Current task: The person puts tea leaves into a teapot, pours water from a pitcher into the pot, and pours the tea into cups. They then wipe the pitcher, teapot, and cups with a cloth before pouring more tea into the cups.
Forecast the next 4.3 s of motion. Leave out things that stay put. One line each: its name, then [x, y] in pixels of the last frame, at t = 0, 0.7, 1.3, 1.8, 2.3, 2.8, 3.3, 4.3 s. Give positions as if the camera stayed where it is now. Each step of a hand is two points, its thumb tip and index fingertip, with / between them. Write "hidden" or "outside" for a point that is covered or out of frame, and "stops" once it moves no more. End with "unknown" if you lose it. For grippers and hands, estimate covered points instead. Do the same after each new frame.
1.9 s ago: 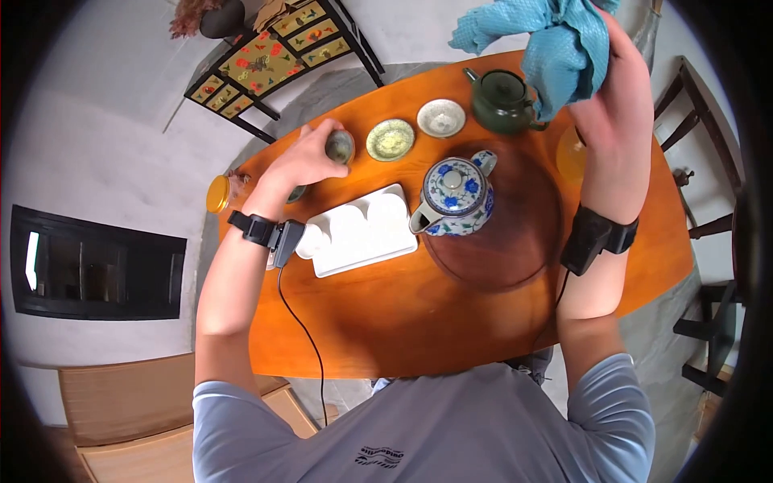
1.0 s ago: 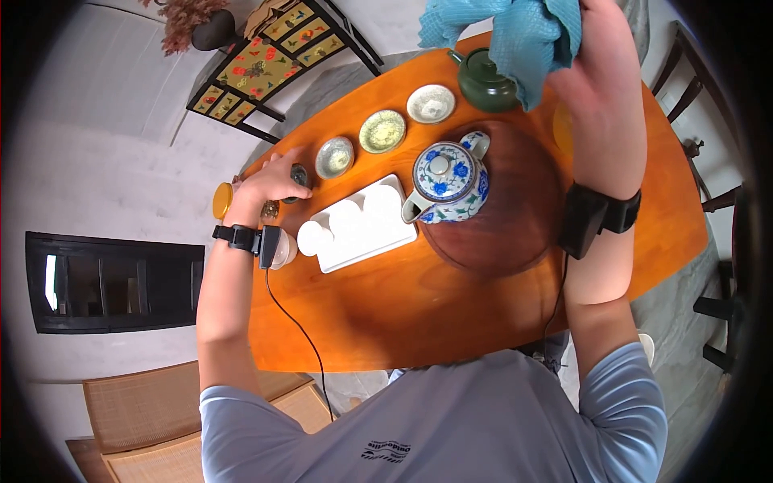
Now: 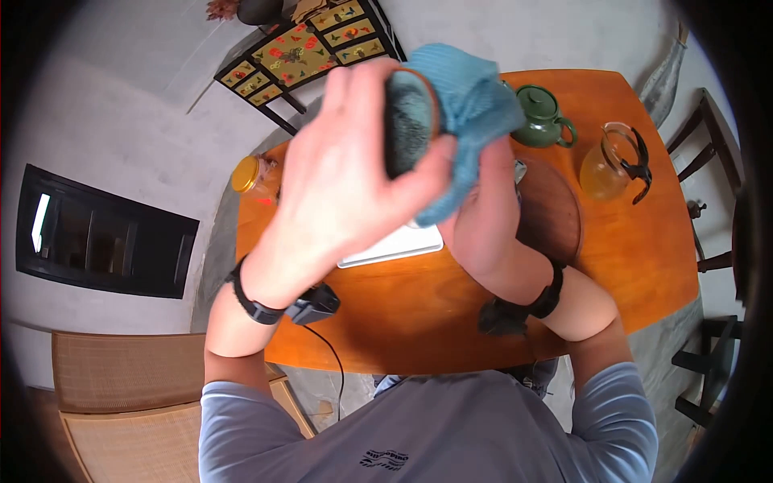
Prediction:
blue cleaning cloth: [469, 111] [453, 169] [439, 269] [303, 151] [347, 189] [304, 114] [529, 76] [629, 122]
teal crackle-glazed teacup: [408, 123] [406, 211] [284, 259] [169, 227] [160, 234] [175, 214] [261, 167] [326, 169]
left hand: [436, 150]/[395, 72] [445, 239]/[440, 144] [374, 268]/[335, 194] [203, 203]/[188, 189] [198, 199]/[186, 185] [214, 195]/[196, 174] [293, 177]/[273, 138] [337, 190]/[325, 149]
right hand: [481, 115]/[425, 89] [442, 139]/[425, 157] [388, 177]/[384, 188] [279, 144]/[287, 145] [335, 187]/[319, 192] [313, 108]/[297, 107] [543, 53]/[527, 16] [671, 104]/[640, 48]

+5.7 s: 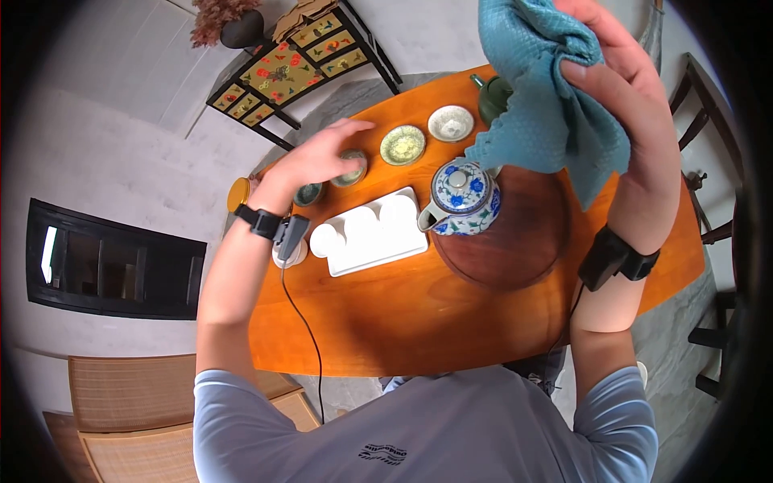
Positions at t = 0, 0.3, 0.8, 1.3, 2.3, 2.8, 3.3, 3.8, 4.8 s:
blue cleaning cloth: [550, 97] [559, 94] [577, 106] [581, 106] [591, 106] [608, 106] [602, 102] [400, 236] [278, 307]
left hand: [359, 163]/[371, 125] [405, 173]/[417, 126] [396, 162]/[403, 117] [400, 169]/[417, 127] [437, 146]/[450, 109] [464, 141]/[477, 100] [430, 105]/[429, 82] [382, 321]/[328, 203] [278, 313]/[266, 312]
right hand: [561, 75]/[543, 21] [567, 79]/[550, 22] [592, 77]/[568, 15] unknown

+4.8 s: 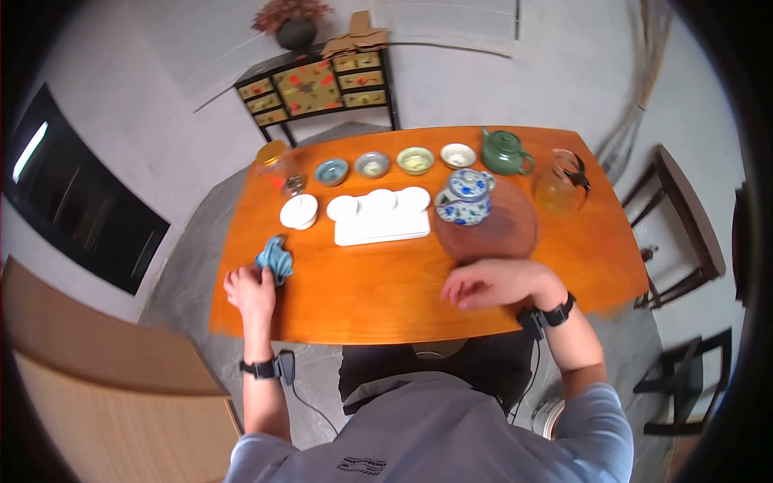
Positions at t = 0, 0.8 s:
left hand: [266, 272]/[252, 270] [466, 310]/[469, 301]
right hand: [460, 306]/[448, 299] [495, 192]/[489, 172]

